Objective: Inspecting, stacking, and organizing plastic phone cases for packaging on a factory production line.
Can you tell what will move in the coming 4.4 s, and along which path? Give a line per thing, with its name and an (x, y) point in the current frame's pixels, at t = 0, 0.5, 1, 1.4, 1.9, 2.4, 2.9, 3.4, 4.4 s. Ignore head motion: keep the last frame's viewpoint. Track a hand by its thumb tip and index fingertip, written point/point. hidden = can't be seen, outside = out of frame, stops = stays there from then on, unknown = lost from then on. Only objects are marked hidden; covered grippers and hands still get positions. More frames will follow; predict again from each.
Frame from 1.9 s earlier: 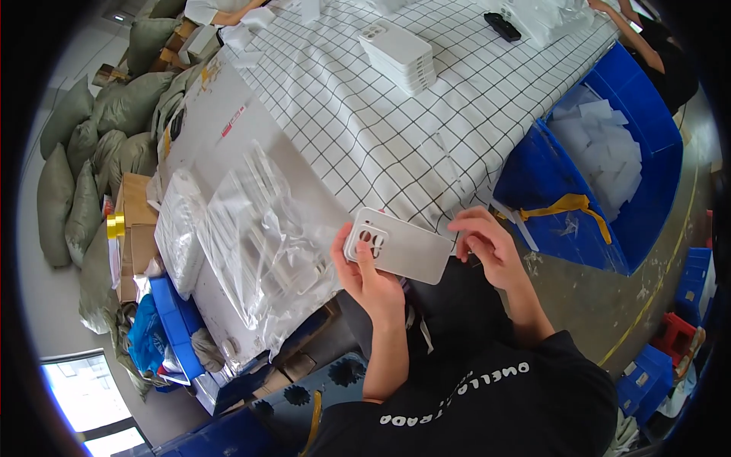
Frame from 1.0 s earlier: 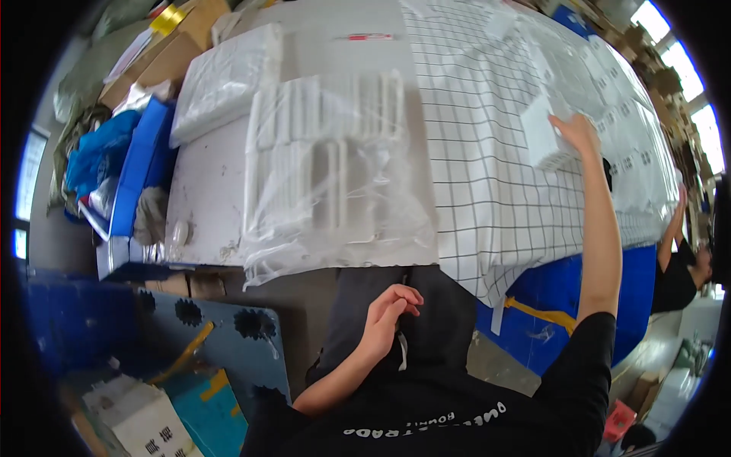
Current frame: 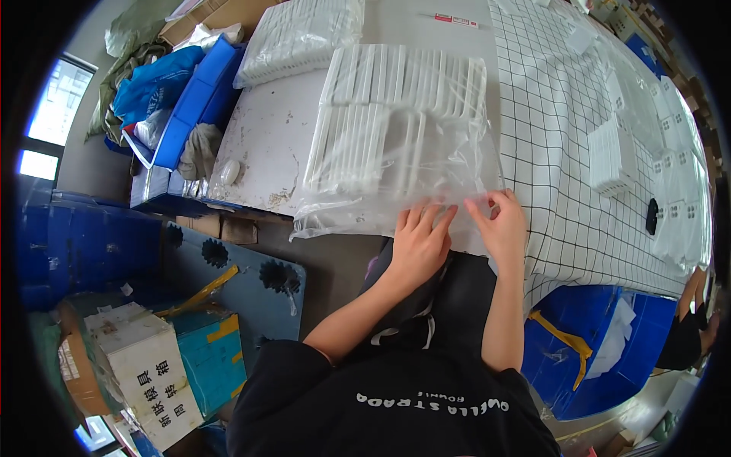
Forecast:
clear plastic bag of phone cases: (397, 143) (398, 141) (393, 133) (395, 138) (390, 139) (386, 126) (385, 129) (435, 124) (400, 124)
stack of white phone cases: (346, 149) (346, 149) (357, 141) (349, 145) (356, 155) (354, 142) (315, 224) (366, 136) (396, 249)
clear plastic measuring template: hidden (493, 149) (485, 146) (472, 155) (465, 156) (444, 156) hidden hidden (502, 207)
left hand: (443, 234)/(457, 212) (439, 188)/(435, 156) (404, 180)/(395, 146) (383, 172)/(361, 139) (386, 181)/(364, 149) (369, 167)/(367, 150) (307, 249)/(295, 202) (327, 113)/(354, 121) (334, 261)/(374, 241)
right hand: (474, 202)/(487, 190) (476, 183)/(471, 196) (468, 186)/(464, 197) (454, 188)/(452, 200) (450, 190)/(446, 201) (429, 188)/(427, 196) (428, 194)/(430, 200) (439, 197)/(455, 189) (464, 279)/(469, 250)

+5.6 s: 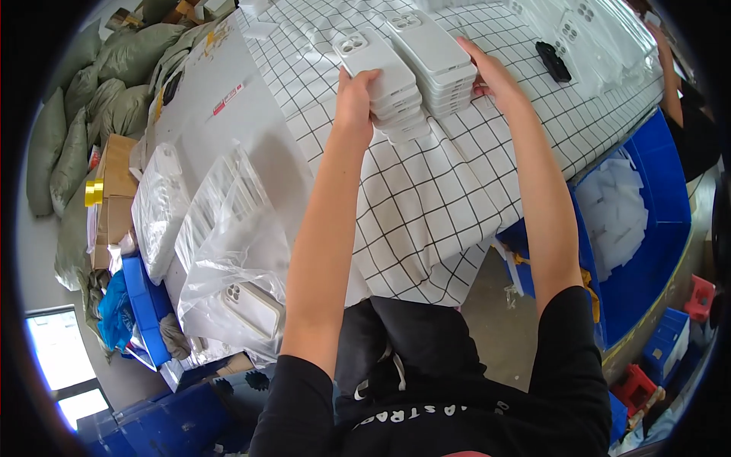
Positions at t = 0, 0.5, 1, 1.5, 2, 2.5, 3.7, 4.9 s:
stack of white phone cases: (383, 83) (389, 82) (383, 78) (379, 78) (366, 91) (383, 77) (346, 97) (390, 76)
left hand: (375, 67)/(365, 61) (385, 88)/(348, 84) (404, 134)/(363, 78) (407, 138)/(361, 89) (379, 125)/(340, 91) (378, 77)/(353, 75) (331, 98)/(343, 102) (398, 85)/(362, 70)
right hand: (461, 46)/(457, 62) (453, 51)/(455, 68) (449, 57)/(452, 75) (449, 57)/(453, 75) (449, 57)/(453, 76) (448, 57)/(453, 77) (450, 59)/(453, 75) (458, 63)/(455, 56)

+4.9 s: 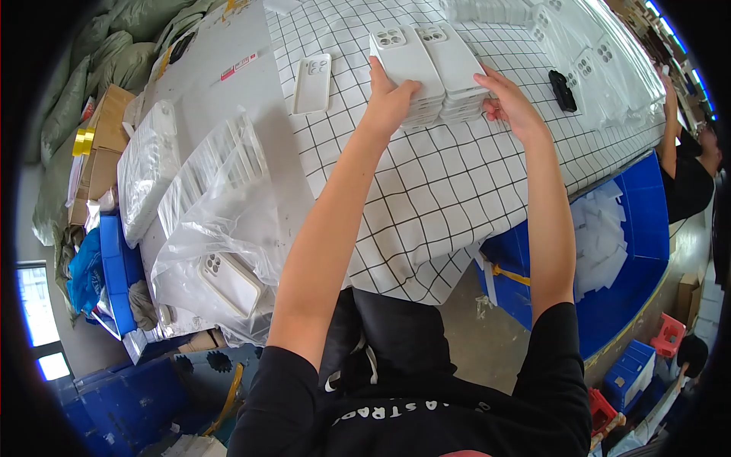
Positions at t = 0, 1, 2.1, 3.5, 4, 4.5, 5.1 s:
left hand: (417, 83)/(381, 62) (410, 67)/(388, 67) (434, 184)/(447, 163) unknown
right hand: (477, 74)/(473, 67) (487, 88)/(485, 64) (495, 185)/(495, 153) (499, 169)/(500, 137) (501, 166)/(502, 133) (503, 164)/(503, 133) (507, 161)/(508, 129)

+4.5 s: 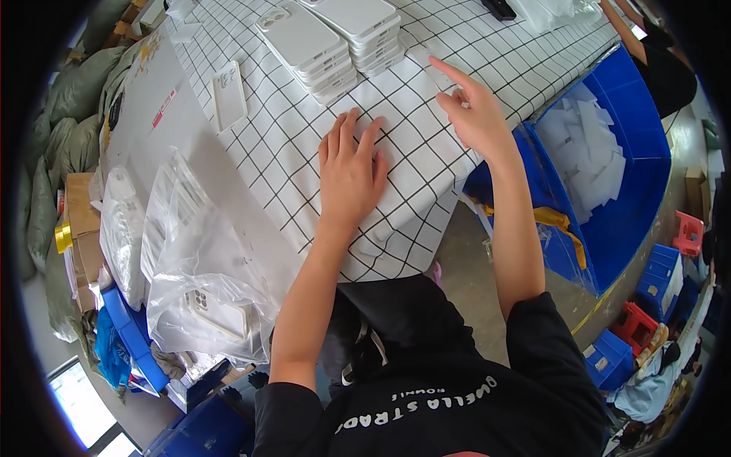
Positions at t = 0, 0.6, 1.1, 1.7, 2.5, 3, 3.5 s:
clear plastic measuring template: hidden hidden hidden (433, 95) (345, 140) (369, 118) hidden
right hand: (443, 99)/(433, 64) (446, 93)/(436, 58) (446, 86)/(438, 48) (443, 111)/(433, 70) (377, 160)/(351, 136) (393, 147)/(367, 121) (381, 129)/(357, 104)

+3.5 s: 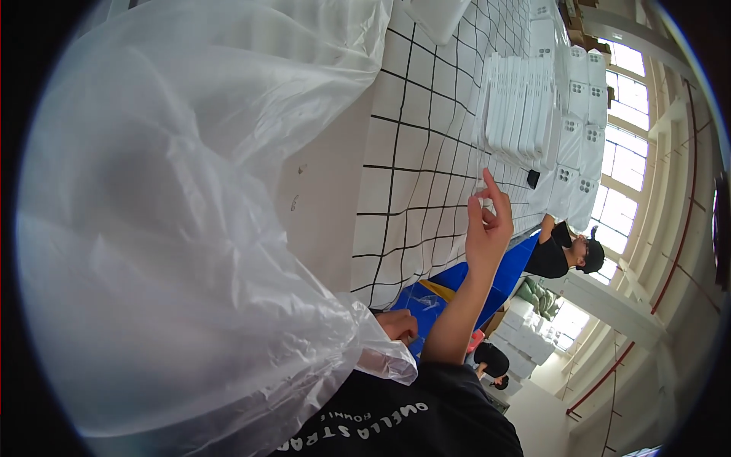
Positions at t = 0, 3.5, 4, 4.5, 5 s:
white phone case: (436, 17) (436, 17) (436, 17) (436, 17) (452, 21)
clear plastic measuring template: hidden hidden hidden (507, 237) (453, 271)
right hand: (472, 199)/(485, 171) (499, 203)/(519, 177) (510, 213)/(531, 186) (471, 270)/(492, 247) (418, 309)/(430, 289)

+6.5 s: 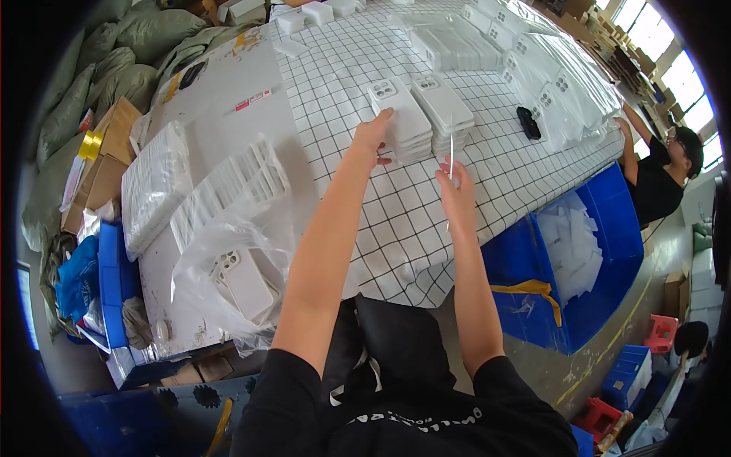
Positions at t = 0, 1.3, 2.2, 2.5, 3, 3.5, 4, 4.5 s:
stack of white phone cases: (400, 119) (290, 196) (293, 219) stops
white phone case: hidden (286, 193) (304, 314) (297, 325) (336, 300) (342, 298) (333, 300) (369, 298)
clear plastic measuring template: (453, 146) (328, 195) (315, 352) (378, 281) (333, 309) (337, 310) (332, 306) (417, 257)
left hand: (389, 107)/(380, 122) (286, 219)/(280, 212) (272, 298)/(303, 263) (259, 308)/(313, 273) (297, 300)/(292, 277) (304, 300)/(302, 279) (277, 292)/(280, 273) (330, 279)/(328, 265)
right hand: (439, 169)/(448, 158) (324, 217)/(331, 206) (334, 355)/(335, 330) (383, 334)/(365, 307) (377, 329)/(366, 309) (382, 323)/(369, 305) (388, 327)/(390, 290) (446, 290)/(444, 274)

